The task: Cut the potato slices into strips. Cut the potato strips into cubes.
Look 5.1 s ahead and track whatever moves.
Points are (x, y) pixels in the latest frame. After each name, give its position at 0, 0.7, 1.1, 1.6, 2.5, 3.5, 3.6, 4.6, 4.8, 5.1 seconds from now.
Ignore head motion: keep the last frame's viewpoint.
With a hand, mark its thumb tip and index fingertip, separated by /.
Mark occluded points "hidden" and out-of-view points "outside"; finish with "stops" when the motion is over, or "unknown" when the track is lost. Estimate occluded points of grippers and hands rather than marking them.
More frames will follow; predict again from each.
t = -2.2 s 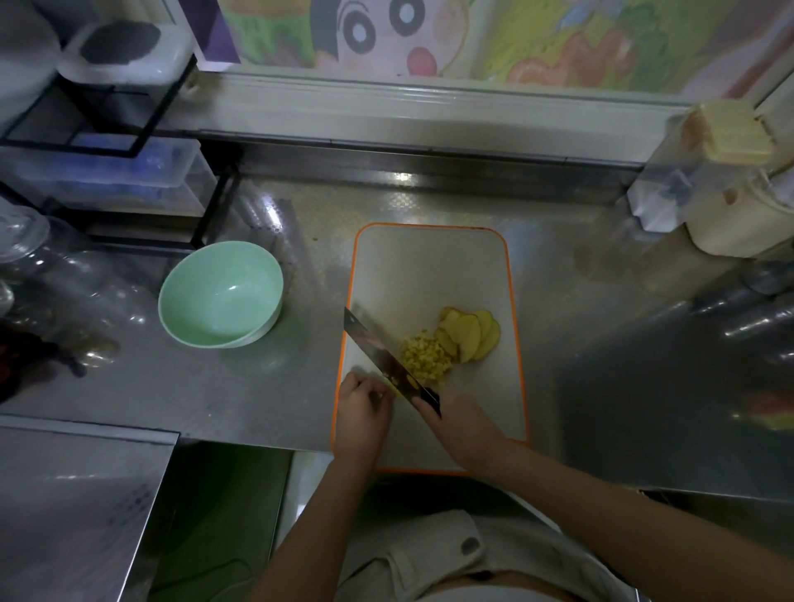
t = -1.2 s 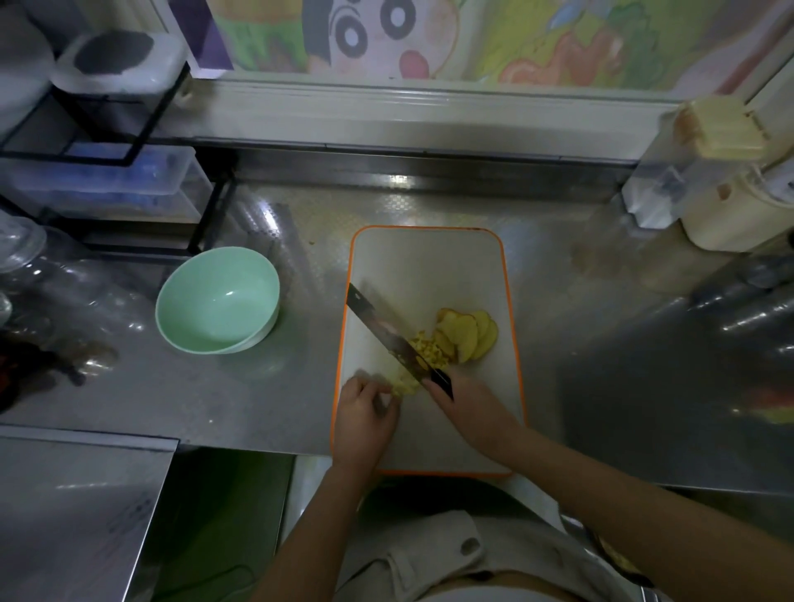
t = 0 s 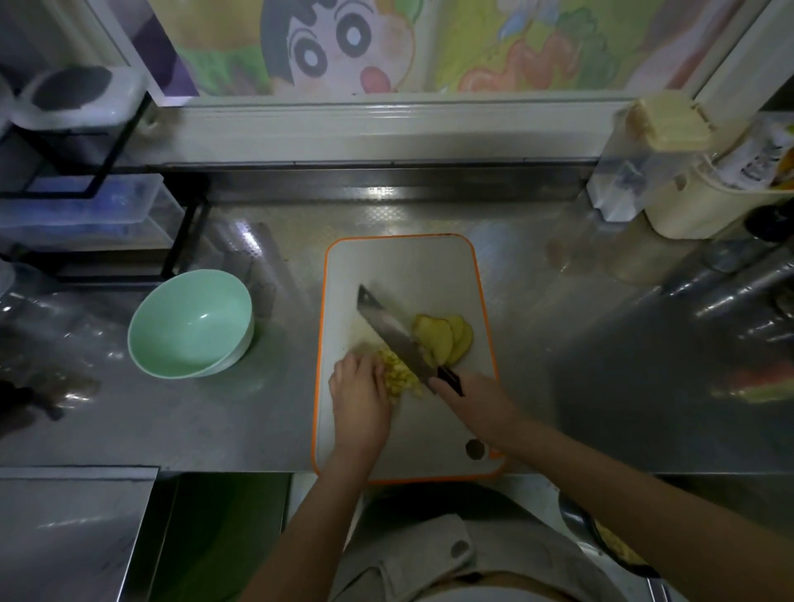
kitchen knife with black handle: (403, 341) (380, 377) (419, 391) (427, 384) (457, 343) (469, 314) (468, 314) (389, 366) (372, 392) (394, 362)
stack of potato slices: (434, 338) (434, 338) (434, 338) (434, 338) (434, 338) (437, 335) (434, 332) (322, 322) (321, 327) (335, 334)
pile of diced potato: (397, 372) (414, 358) stops
left hand: (373, 366)/(380, 372) (429, 398)/(436, 363) (423, 381)/(426, 348) (419, 377)/(422, 342) (361, 304)/(367, 298) (435, 330)/(426, 319) (430, 323)/(425, 316) (305, 318)/(303, 322) (304, 322)/(301, 325) (316, 327)/(316, 332)
right hand: (429, 377)/(448, 399) (425, 396)/(440, 381) (434, 409)/(451, 395) (445, 405)/(459, 392) (494, 380)/(507, 399) (494, 346)/(491, 373) (491, 345)/(490, 372) (419, 388)/(435, 422) (399, 412)/(421, 439) (418, 395)/(442, 420)

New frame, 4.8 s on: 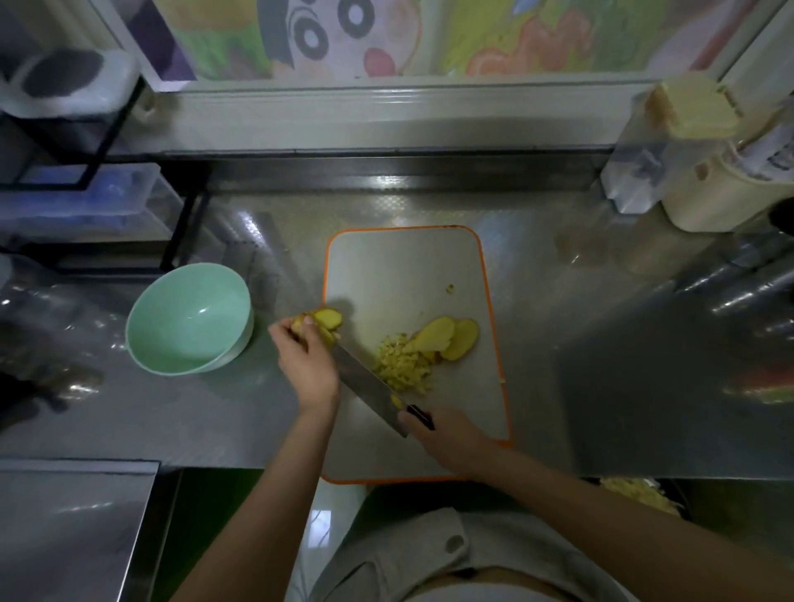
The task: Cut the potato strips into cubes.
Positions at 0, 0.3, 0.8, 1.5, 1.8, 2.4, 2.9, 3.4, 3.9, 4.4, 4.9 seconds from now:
kitchen knife with black handle: (372, 391) (396, 360) (408, 331) (408, 345) (413, 339) (417, 341) (415, 346) (414, 362) stops
stack of potato slices: (320, 325) (334, 333) (384, 377) (388, 376) (392, 372) (394, 376) (393, 375) (398, 386) (402, 390) stops
pile of diced potato: (402, 362) (420, 362) (430, 348) (421, 344) stops
left hand: (302, 319)/(300, 322) (316, 324)/(315, 329) (372, 360)/(367, 367) (376, 371)/(369, 366) (375, 348)/(378, 346) (395, 386)/(390, 354) (410, 383)/(385, 361) (408, 388)/(386, 379) (393, 374)/(381, 379) (394, 376)/(382, 369) (390, 376)/(386, 373)
right hand: (400, 412)/(422, 439) (420, 394)/(444, 420) (431, 367)/(450, 391) (431, 383)/(451, 407) (437, 379)/(457, 404) (440, 380)/(457, 401) (439, 385)/(455, 407) (436, 400)/(449, 419) stops

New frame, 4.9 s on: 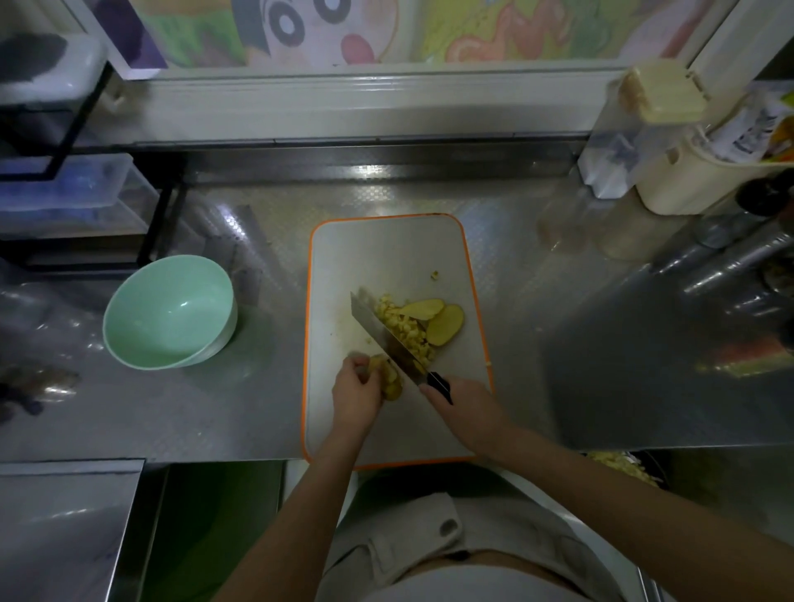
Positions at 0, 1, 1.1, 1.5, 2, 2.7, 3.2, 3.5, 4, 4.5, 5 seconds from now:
kitchen knife with black handle: (396, 349) (389, 353) (388, 353) (389, 348) (388, 335) (386, 352) (374, 351) (372, 352) (379, 356) (377, 343) (384, 343)
left hand: (377, 362)/(373, 360) (378, 368)/(376, 369) (378, 366)/(375, 369) (382, 368)/(377, 370) (378, 364)/(370, 371) (375, 373)/(378, 375) (371, 373)/(371, 376) stops
right hand: (421, 383)/(435, 404) (412, 389)/(425, 412) (411, 390)/(425, 413) (415, 391)/(427, 409) (415, 369)/(438, 396) (412, 383)/(432, 410) (402, 385)/(419, 407) (398, 385)/(410, 397) (405, 390)/(419, 406) (412, 372)/(433, 390) (412, 376)/(434, 401)

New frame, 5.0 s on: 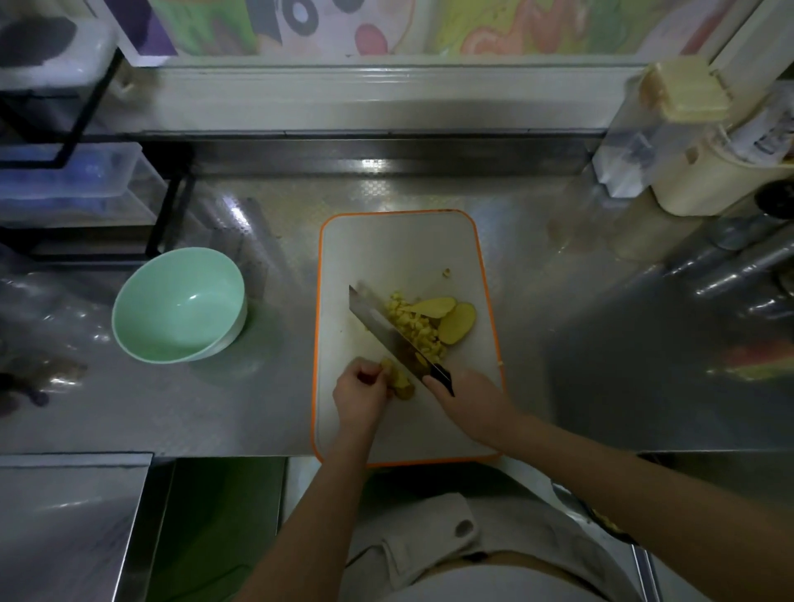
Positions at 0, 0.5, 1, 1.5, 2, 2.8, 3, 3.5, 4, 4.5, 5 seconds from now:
kitchen knife with black handle: (397, 341) (398, 352) (392, 353) (385, 355) (393, 358) (396, 360) (393, 362) (402, 338) (398, 349) (395, 356) (388, 354)
right hand: (425, 375)/(448, 401) (425, 388)/(447, 413) (418, 387)/(436, 410) (414, 390)/(432, 406) (421, 391)/(432, 406) (425, 397)/(439, 414) (424, 398)/(437, 411) (430, 374)/(451, 397) (426, 386)/(447, 409) (423, 393)/(439, 413) (417, 393)/(432, 411)

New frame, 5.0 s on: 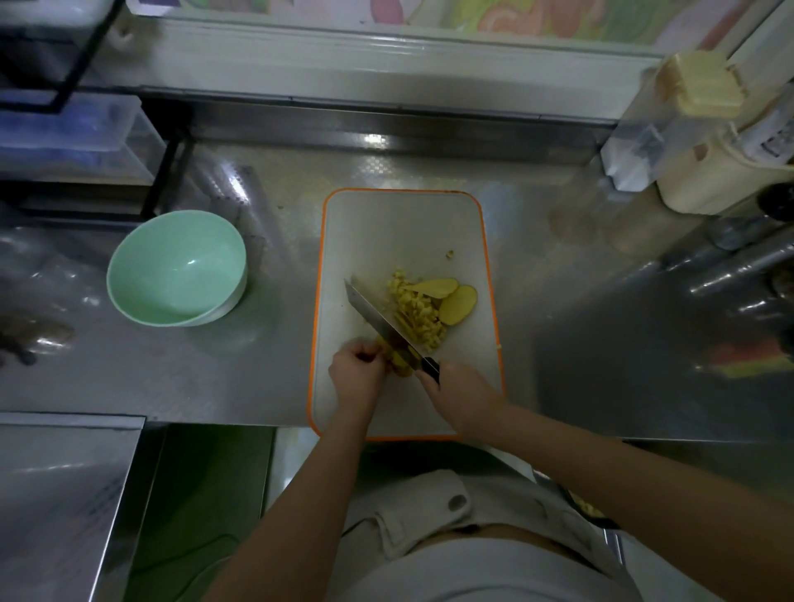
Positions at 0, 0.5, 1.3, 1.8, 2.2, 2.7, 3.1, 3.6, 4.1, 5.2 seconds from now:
kitchen knife with black handle: (390, 330) (389, 332) (388, 321) (401, 322) (404, 332) (402, 321) (400, 333) (400, 332) (396, 331) (406, 329)
right hand: (417, 370)/(430, 388) (417, 373)/(428, 391) (416, 356)/(432, 379) (427, 362)/(442, 385) (427, 372)/(444, 393) (426, 362)/(443, 389) (424, 371)/(441, 394) (424, 374)/(440, 397) (421, 372)/(435, 394) (431, 368)/(450, 396)

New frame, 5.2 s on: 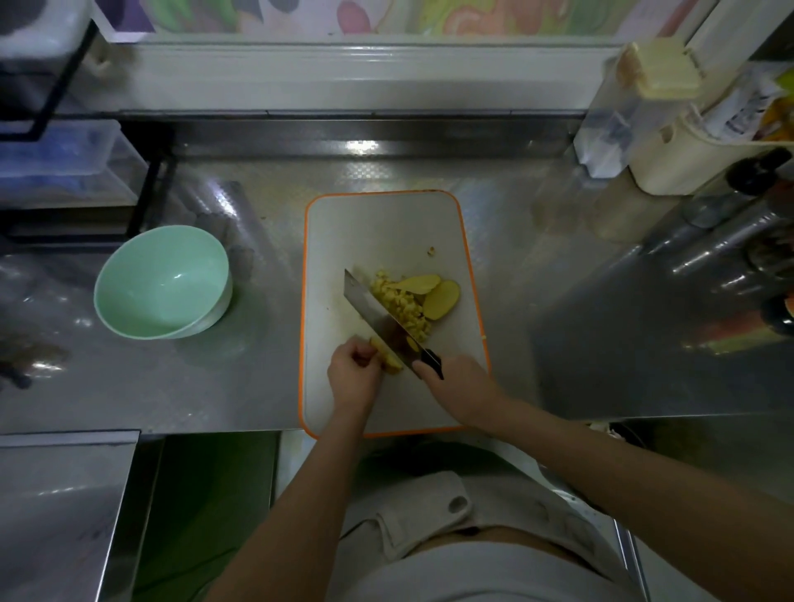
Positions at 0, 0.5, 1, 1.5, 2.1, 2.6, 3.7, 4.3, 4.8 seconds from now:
kitchen knife with black handle: (388, 325) (387, 331) (384, 334) (380, 333) (374, 327) (367, 307) (381, 332) (369, 329) (367, 330)
right hand: (415, 361)/(436, 387) (412, 365)/(429, 390) (410, 372)/(423, 393) (409, 369)/(421, 386) (405, 363)/(420, 379) (395, 343)/(413, 362) (408, 367)/(428, 391) (398, 364)/(416, 386) (395, 365)/(408, 376)

